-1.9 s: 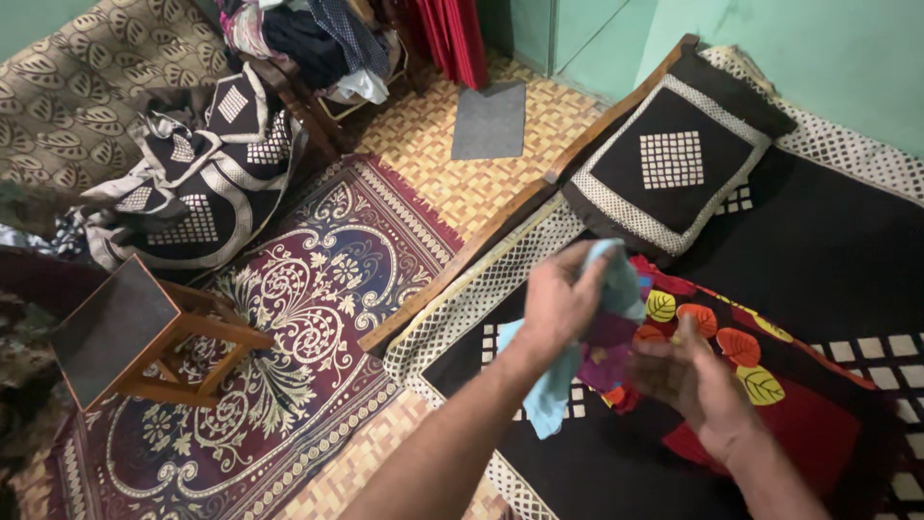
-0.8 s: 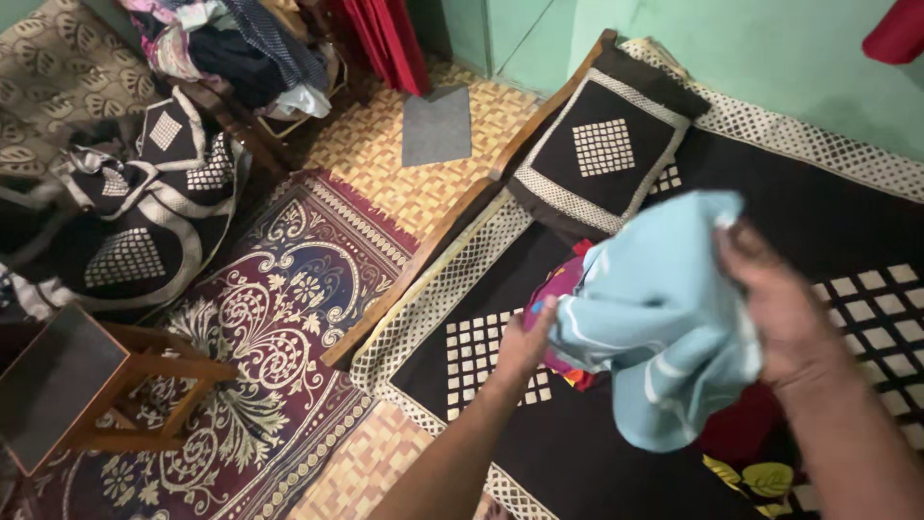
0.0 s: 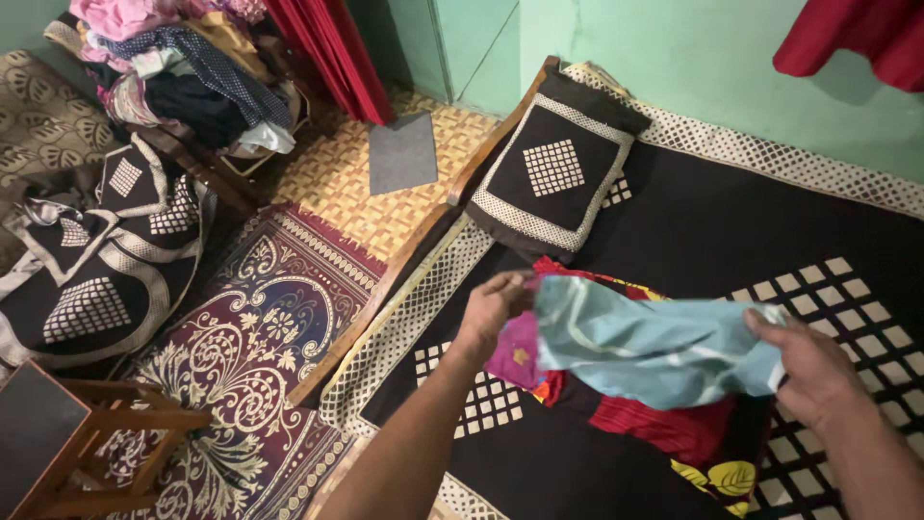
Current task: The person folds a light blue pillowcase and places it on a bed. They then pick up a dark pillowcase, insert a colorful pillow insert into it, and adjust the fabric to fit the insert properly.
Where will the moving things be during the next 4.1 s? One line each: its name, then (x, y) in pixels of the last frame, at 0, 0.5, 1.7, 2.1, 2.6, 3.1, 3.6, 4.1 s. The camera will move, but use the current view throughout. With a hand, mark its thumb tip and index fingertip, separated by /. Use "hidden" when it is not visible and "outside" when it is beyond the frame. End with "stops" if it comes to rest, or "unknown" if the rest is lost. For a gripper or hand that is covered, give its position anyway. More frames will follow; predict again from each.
light blue pillowcase with white lines: (657, 344) (660, 342) (636, 319) (598, 306) (581, 286) (564, 266) (565, 272) (554, 275)
left hand: (522, 276)/(532, 273) (568, 331)/(548, 354) (496, 247)/(490, 259) (469, 243)/(461, 233) (446, 256)/(438, 233) (422, 212)/(420, 190) (443, 257)/(435, 246) (444, 208)/(429, 212)
right hand: (745, 314)/(733, 318) (711, 303)/(698, 269) (755, 282)/(745, 253) (710, 293)/(708, 256) (696, 254)/(693, 220) (703, 224)/(694, 180) (693, 246)/(705, 227) (665, 187)/(685, 179)

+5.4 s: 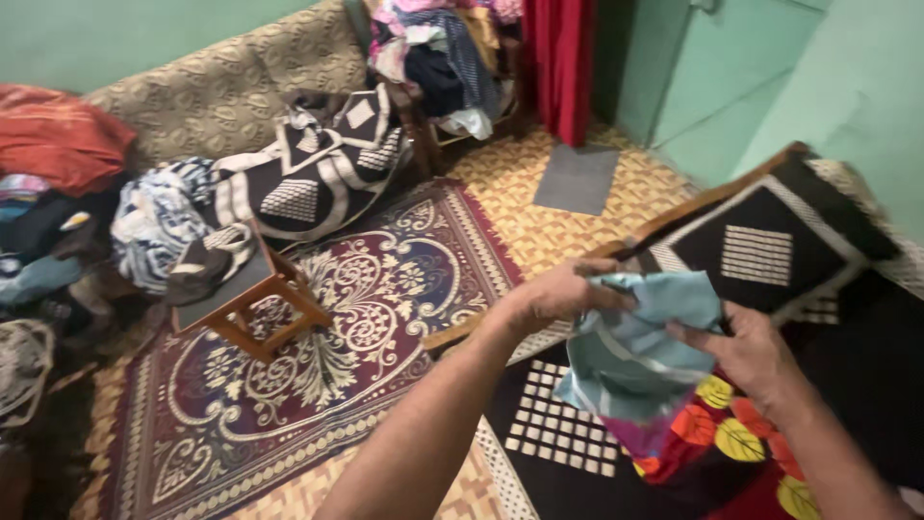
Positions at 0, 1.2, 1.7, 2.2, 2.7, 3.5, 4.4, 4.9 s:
light blue pillowcase with white lines: (640, 339) (412, 238) (361, 182) (313, 161) (290, 151) (253, 115) (241, 98) (262, 104)
left hand: (632, 310)/(641, 289) (356, 163)/(360, 167) (271, 152)/(281, 166) (232, 150)/(243, 164) (220, 150)/(230, 162) (208, 131)/(213, 141) (228, 139)/(226, 147) (265, 140)/(262, 150)
right hand: (677, 335)/(677, 311) (452, 251)/(465, 242) (420, 179)/(424, 179) (365, 154)/(370, 157) (343, 149)/(349, 151) (282, 107)/(288, 106) (256, 84)/(256, 81) (273, 89)/(271, 92)

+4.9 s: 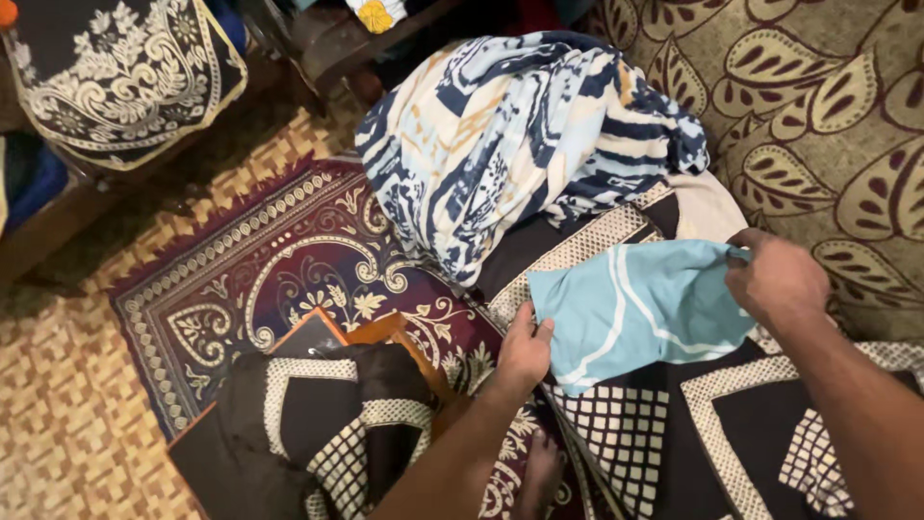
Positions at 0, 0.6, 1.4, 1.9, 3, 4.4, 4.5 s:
light blue pillowcase with white lines: (640, 306) (640, 288) (601, 289) (601, 289) hidden hidden hidden
black pillowcase with white diamond pattern: (335, 430) (335, 430) (312, 405) (245, 375) outside outside outside
left hand: (554, 317)/(540, 297) (570, 344)/(551, 320) (371, 362)/(353, 348) (308, 325)/(268, 298) outside outside outside
right hand: (737, 264)/(736, 242) (663, 291)/(668, 260) (396, 342)/(405, 292) (309, 315)/(311, 291) outside outside outside

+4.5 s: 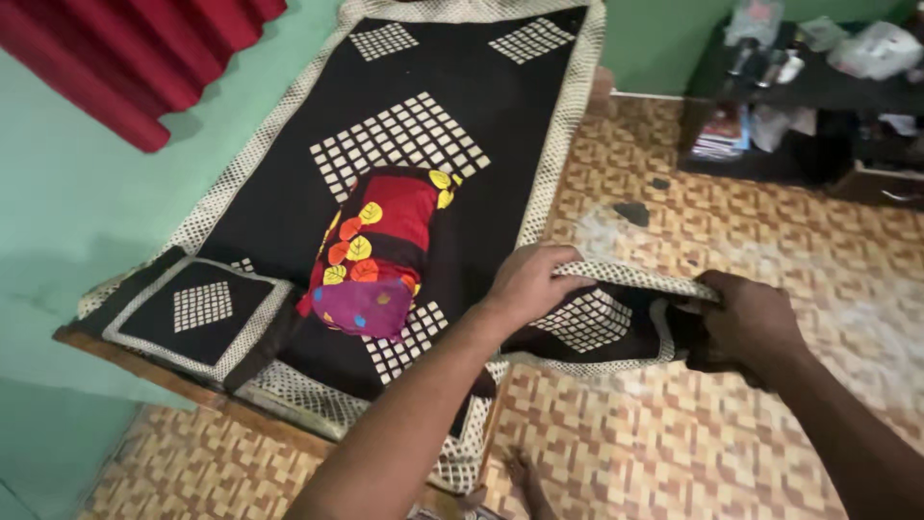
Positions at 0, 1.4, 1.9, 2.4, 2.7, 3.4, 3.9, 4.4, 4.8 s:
black pillowcase with white diamond pattern: (614, 321) (408, 269) (364, 261) (370, 270) (373, 271) (372, 268) (372, 275) (383, 249) (395, 215)
colorful red pillow with leaf print: (378, 250) (378, 250) (378, 250) (378, 250) (378, 250) (432, 223) (428, 224) (442, 189) (440, 179)
left hand: (591, 282)/(579, 261) (358, 288)/(335, 285) (283, 279)/(278, 278) (395, 228)/(388, 232) (397, 215)/(384, 228) (374, 228)/(377, 239) (408, 230)/(394, 232) (379, 249)/(366, 258) (376, 217)/(366, 225)
right hand: (709, 312)/(697, 285) (421, 180)/(423, 179) (374, 194)/(374, 189) (399, 193)/(395, 188) (415, 215)/(409, 209) (405, 195)/(404, 170) (409, 201)/(416, 198) (433, 141)/(435, 142) unknown

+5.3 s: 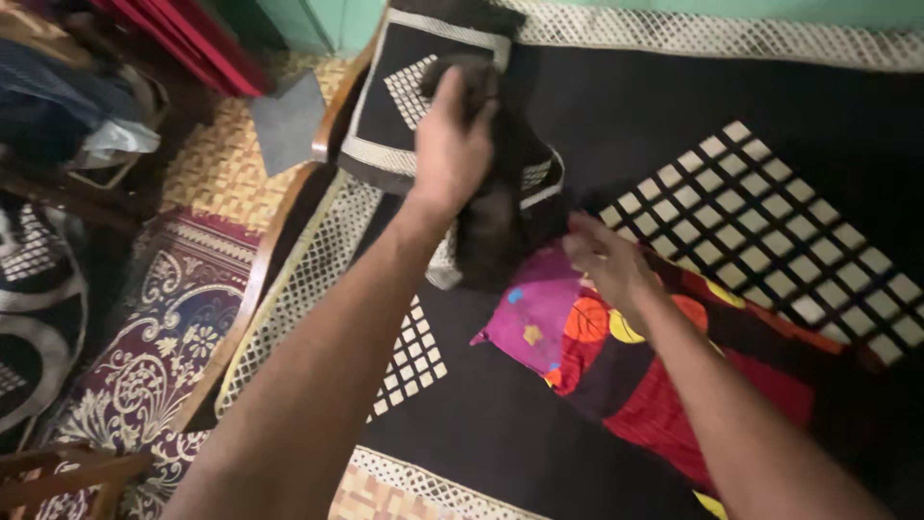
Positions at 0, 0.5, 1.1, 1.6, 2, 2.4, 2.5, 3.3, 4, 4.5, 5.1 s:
black pillowcase with white diamond pattern: (494, 181) (557, 249) (549, 262) (526, 260) (534, 252) (528, 257) (529, 260) (542, 268) (556, 288) (547, 290) (427, 317)
colorful red pillow with leaf print: (671, 368) (671, 368) (671, 368) (678, 341) (738, 331) (752, 336) (748, 338) (736, 330) (728, 331) (728, 319) (545, 264)
left hand: (494, 106)/(478, 73) (588, 282)/(607, 245) (571, 274)/(560, 263) (540, 289)/(540, 277) (572, 290)/(568, 275) (561, 283)/(555, 295) (561, 280)/(556, 291) (598, 276)/(591, 284) (593, 299)/(585, 305) (483, 271)/(442, 273) (352, 328)/(325, 337)
right hand: (572, 241)/(574, 216) (616, 296)/(618, 294) (629, 276)/(637, 254) (633, 291)/(661, 292) (741, 281)/(755, 306) (731, 286)/(766, 286) (732, 290)/(777, 278) (594, 350)/(589, 340) (735, 260)/(760, 270) (748, 263)/(749, 273) (549, 201)/(561, 196)

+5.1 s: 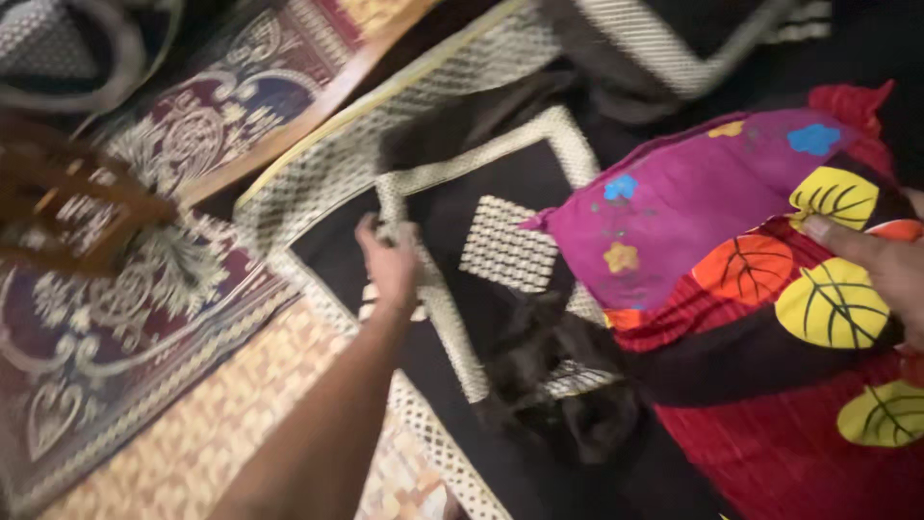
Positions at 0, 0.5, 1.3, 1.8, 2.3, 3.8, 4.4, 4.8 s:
black pillowcase with white diamond pattern: (513, 267) (493, 268) (511, 280) (519, 288) (500, 301) (520, 299) (531, 296) (531, 287)
colorful red pillow with leaf print: (765, 325) (733, 307) (693, 284) (725, 342) (760, 299) (768, 301) (773, 328) (793, 323)
left hand: (418, 228)/(380, 218) (459, 352)/(422, 323) (486, 338)/(427, 307) (479, 374)/(465, 351) (404, 390)/(385, 361) (560, 410)/(577, 358) (585, 334)/(585, 321) (592, 336)/(594, 313)

